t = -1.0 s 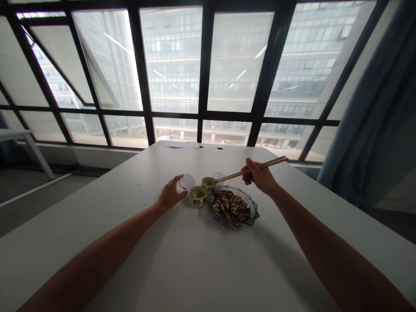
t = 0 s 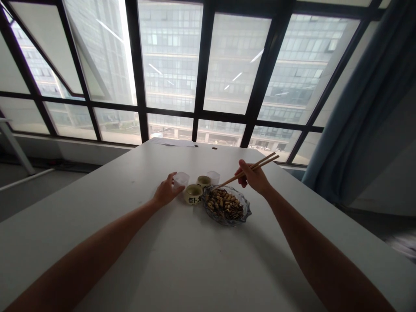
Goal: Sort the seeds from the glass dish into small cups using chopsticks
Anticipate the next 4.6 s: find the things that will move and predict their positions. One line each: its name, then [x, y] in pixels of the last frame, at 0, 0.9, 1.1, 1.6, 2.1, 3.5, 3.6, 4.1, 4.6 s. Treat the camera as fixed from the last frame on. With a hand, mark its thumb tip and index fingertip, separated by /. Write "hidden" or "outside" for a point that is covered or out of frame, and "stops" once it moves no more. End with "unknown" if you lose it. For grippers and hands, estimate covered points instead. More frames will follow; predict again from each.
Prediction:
wooden chopsticks: [246, 172] [246, 175] [245, 177] [246, 176] [249, 172] [253, 170] [253, 169] [231, 177] [247, 173]
left hand: [183, 186]/[176, 173] [197, 203]/[194, 182] [196, 202]/[193, 181] [194, 204]/[195, 183] stops
right hand: [239, 159]/[236, 175] [234, 172]/[236, 183] [233, 174]/[235, 184] [232, 172]/[236, 184] [238, 165]/[239, 179] [245, 160]/[242, 173] [246, 159]/[243, 172] [223, 169]/[220, 181] [237, 162]/[237, 178]

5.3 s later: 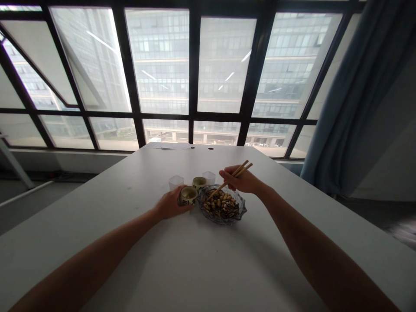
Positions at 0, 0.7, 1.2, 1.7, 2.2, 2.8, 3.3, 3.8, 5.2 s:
wooden chopsticks: [229, 180] [233, 180] [232, 180] [234, 180] [234, 178] [237, 174] stops
right hand: [218, 174]/[227, 185] [218, 177]/[230, 185] [217, 180]/[230, 186] [219, 177]/[231, 185] [220, 174]/[232, 183] [224, 167]/[234, 177] [224, 167]/[234, 177] [223, 169]/[234, 178] [224, 171]/[236, 178]

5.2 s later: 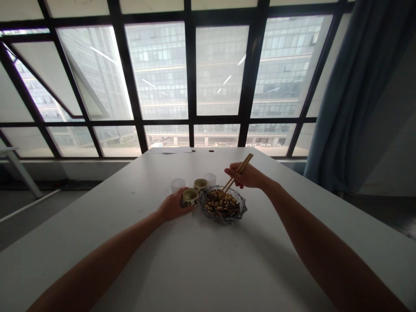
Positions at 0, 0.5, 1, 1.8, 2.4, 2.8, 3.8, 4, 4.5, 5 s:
wooden chopsticks: [237, 174] [236, 170] [217, 180] [230, 185] [238, 182] [237, 176] [234, 171] [233, 176] [231, 176] [236, 171]
right hand: [222, 171]/[235, 178] [226, 163]/[234, 174] [209, 175]/[214, 183] [216, 176]/[230, 187] [223, 172]/[239, 183] [224, 165]/[235, 179] [222, 166]/[228, 177] [221, 169]/[229, 180] [220, 172]/[228, 183] [226, 158]/[233, 173]

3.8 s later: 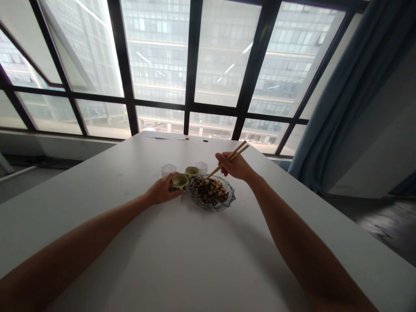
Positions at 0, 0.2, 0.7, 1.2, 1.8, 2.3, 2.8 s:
left hand: [182, 191]/[180, 173] [182, 191]/[179, 173] [182, 191]/[180, 173] [182, 191]/[179, 173] [181, 193]/[180, 174] [181, 189]/[179, 173] [169, 175]/[168, 171]
right hand: [216, 153]/[220, 166] [215, 156]/[221, 168] [213, 159]/[220, 171] [221, 146]/[225, 163] [220, 151]/[222, 163] [221, 149]/[223, 162] [221, 152]/[226, 166]

